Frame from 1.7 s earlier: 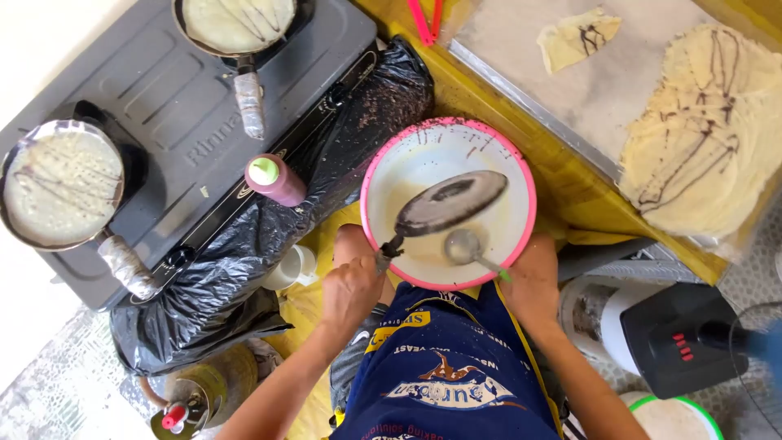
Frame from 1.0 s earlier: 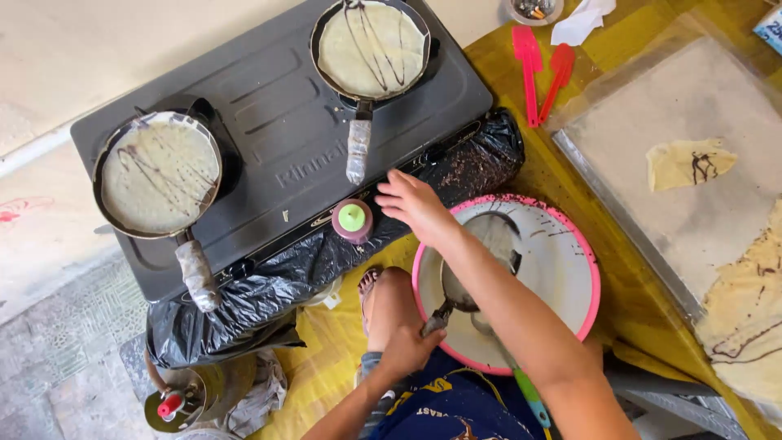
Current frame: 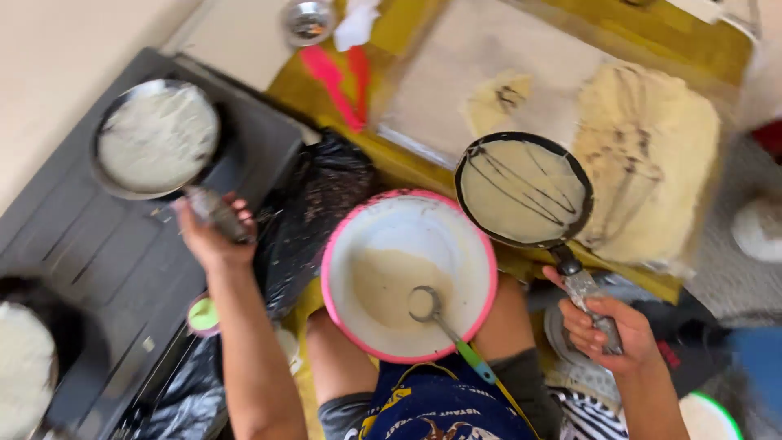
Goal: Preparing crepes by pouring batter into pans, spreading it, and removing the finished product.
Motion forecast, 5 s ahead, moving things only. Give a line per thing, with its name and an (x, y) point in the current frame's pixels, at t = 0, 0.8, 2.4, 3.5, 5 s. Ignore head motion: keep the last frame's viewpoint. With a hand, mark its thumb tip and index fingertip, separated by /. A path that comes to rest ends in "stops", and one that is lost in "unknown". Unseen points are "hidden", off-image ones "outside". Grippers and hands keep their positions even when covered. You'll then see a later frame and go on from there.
small frying pan with wrapped handle: (523, 189) (672, 91) (323, 222) (338, 295) (257, 296)
metal ladle with green handle: (450, 332) (450, 332) (450, 332) (450, 332) (415, 301)
chocolate squeeze bottle with green cap: (204, 315) (204, 315) (204, 315) (413, 315) (215, 284)
thin crepe with chocolate lines: (523, 191) (655, 142) (640, 125) (591, 127) (591, 127)
left hand: (174, 204)/(225, 196) (375, 331)/(398, 352) (383, 351)/(385, 354) (337, 392)/(338, 409) (288, 434)/(285, 433)
right hand: (592, 304)/(551, 276) (706, 189)/(732, 150) (687, 139)/(704, 135) (394, 350)/(384, 292) (405, 335)/(410, 330)

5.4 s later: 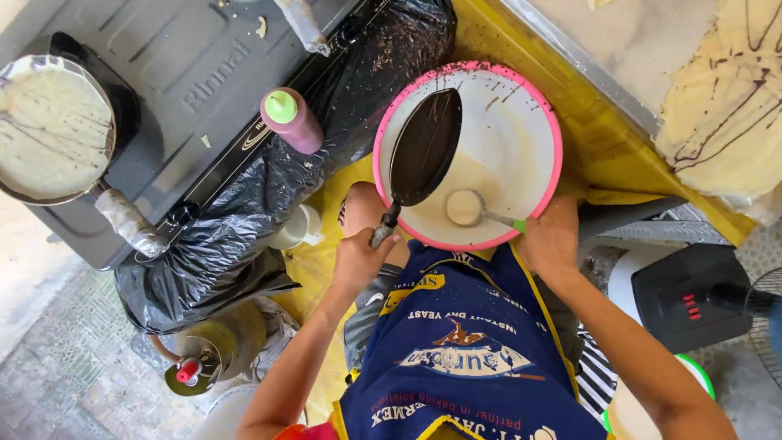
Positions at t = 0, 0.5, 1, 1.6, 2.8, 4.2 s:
small frying pan with wrapped handle: (425, 147) (429, 146) (410, 123) (433, 101) (517, 166) (440, 115)
metal ladle with green handle: (491, 216) (518, 197) (509, 143) (517, 151) (584, 136) (482, 239)
left hand: (398, 238)/(373, 250) (399, 216)/(381, 221) (385, 189)/(385, 214) (430, 221)/(432, 229) (481, 275)/(477, 271) (403, 258)/(397, 254)
right hand: (536, 217)/(533, 233) (594, 240)/(592, 218) (592, 198)/(576, 175) (618, 229)/(607, 196) (678, 211)/(671, 181) (507, 254)/(515, 216)

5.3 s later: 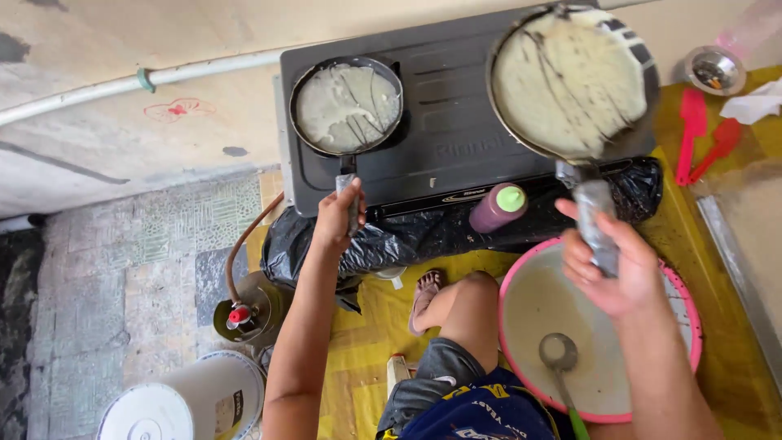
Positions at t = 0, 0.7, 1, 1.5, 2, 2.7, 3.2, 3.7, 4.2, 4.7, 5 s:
small frying pan with wrapped handle: (347, 106) (330, 108) stops
small frying pan with wrapped handle: (571, 83) outside outside outside (353, 231) (593, 339) (609, 320) (292, 208) (545, 301) (562, 299) (570, 297)
metal ladle with green handle: (565, 385) (565, 385) (565, 385) (565, 385) (565, 385) (565, 385) (565, 385) (565, 385) (578, 394) (610, 391) (640, 405)
chocolate squeeze bottle with green cap: (499, 207) (499, 207) (499, 207) (499, 207) (499, 207) (654, 364) (704, 424) (494, 214) (505, 224) stops
thin crepe with chocolate lines: (568, 83) outside outside outside stops
right hand: (605, 220)/(565, 205) outside outside outside (482, 253)/(533, 227) (633, 385)/(659, 346) (669, 415)/(706, 372) (468, 234)/(512, 206) (606, 435)/outside outside outside

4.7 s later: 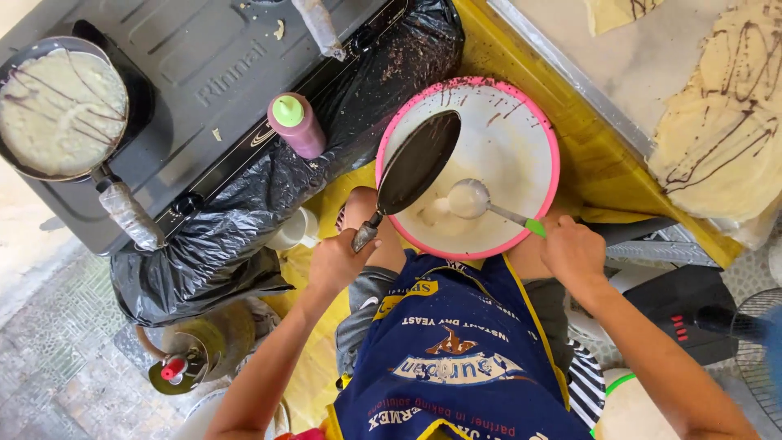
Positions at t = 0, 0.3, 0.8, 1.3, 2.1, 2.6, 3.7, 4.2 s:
small frying pan with wrapped handle: (419, 163) (425, 156) (420, 133) (426, 119) (489, 179) (515, 177) (460, 178) (461, 177)
metal ladle with green handle: (499, 211) (515, 209) (515, 150) (520, 147) (539, 174) (575, 154) (487, 245) (486, 251)
left hand: (378, 244)/(353, 248) (393, 222)/(373, 226) (398, 198)/(392, 219) (423, 222)/(423, 229) (450, 241)/(434, 247) (458, 267)/(450, 269) (402, 240)/(383, 238) (391, 228)/(385, 225)
right hand: (546, 236)/(551, 229) (578, 242)/(575, 219) (586, 205)/(577, 180) (600, 208)/(590, 185) (580, 231)/(587, 208) (637, 227)/(643, 198) (509, 269)/(511, 260) (509, 209)/(516, 194)

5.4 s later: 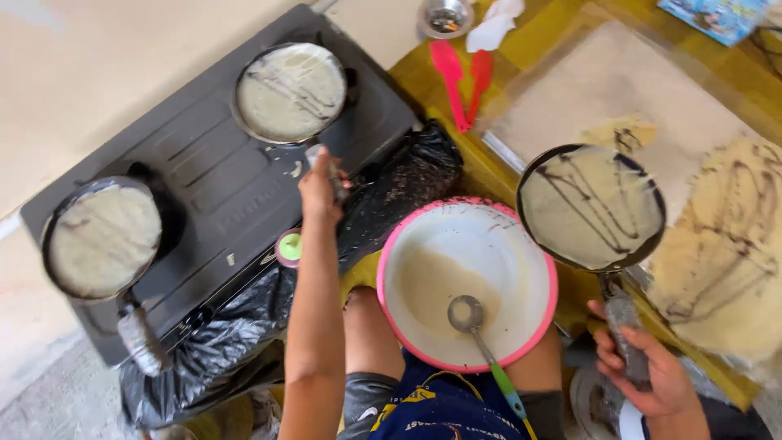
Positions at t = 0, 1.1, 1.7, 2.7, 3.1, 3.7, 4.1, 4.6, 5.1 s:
small frying pan with wrapped handle: (591, 208) outside (170, 300) (491, 319) (468, 307) (90, 332) (328, 273) (390, 288) (415, 284)
small frying pan with wrapped handle: (290, 93) (263, 124) stops
metal ladle with green handle: (485, 352) (485, 352) (485, 352) (485, 352) (485, 352) (485, 352) (472, 332) (472, 332) (496, 339)
chocolate squeeze bottle with green cap: (290, 248) (290, 248) (290, 248) (544, 380) (562, 360) (262, 253) (284, 256) stops
thin crepe with chocolate lines: (591, 208) (731, 193) stops
left hand: (318, 151)/(333, 162) (478, 346)/(477, 336) (262, 420)/(260, 416) (445, 395)/(437, 407) (424, 390)/(418, 404) (234, 422)/(233, 413) (332, 387)/(328, 391) (359, 372)/(345, 388) (371, 343)/(354, 342)
right hand: (625, 331)/(593, 305) (736, 305)/(774, 286) (313, 311)/(334, 251) (529, 389)/(556, 343) (539, 373)/(583, 346) (266, 276)/(282, 228) (504, 360)/(506, 365) (509, 361)/(510, 337) (569, 388)/(561, 357)

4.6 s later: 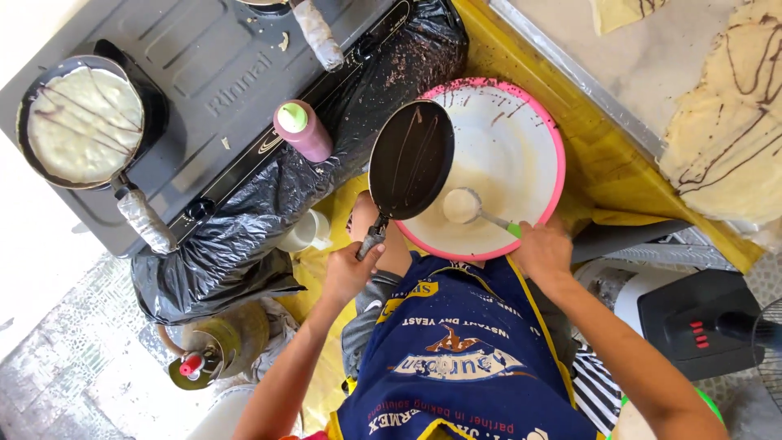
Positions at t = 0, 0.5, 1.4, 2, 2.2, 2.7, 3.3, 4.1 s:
small frying pan with wrapped handle: (412, 160) (437, 159) (422, 131) (467, 166) (470, 164) (492, 159) (445, 169) (463, 163)
metal ladle with green handle: (489, 218) (521, 207) (504, 137) (506, 160) (513, 158) (556, 160) (520, 213) (441, 203)
left hand: (383, 249)/(370, 266) (392, 224)/(374, 226) (399, 220)/(410, 239) (433, 204)/(427, 227) (430, 218)/(417, 236) (433, 236)/(427, 255) (397, 234)/(373, 236) (403, 230)/(400, 230)
right hand: (524, 244)/(525, 223) (592, 246)/(584, 221) (580, 198)/(566, 165) (556, 218)/(553, 187) (556, 215)/(558, 186) (593, 231)/(604, 202) (551, 243)/(553, 228) (436, 237)/(430, 215)

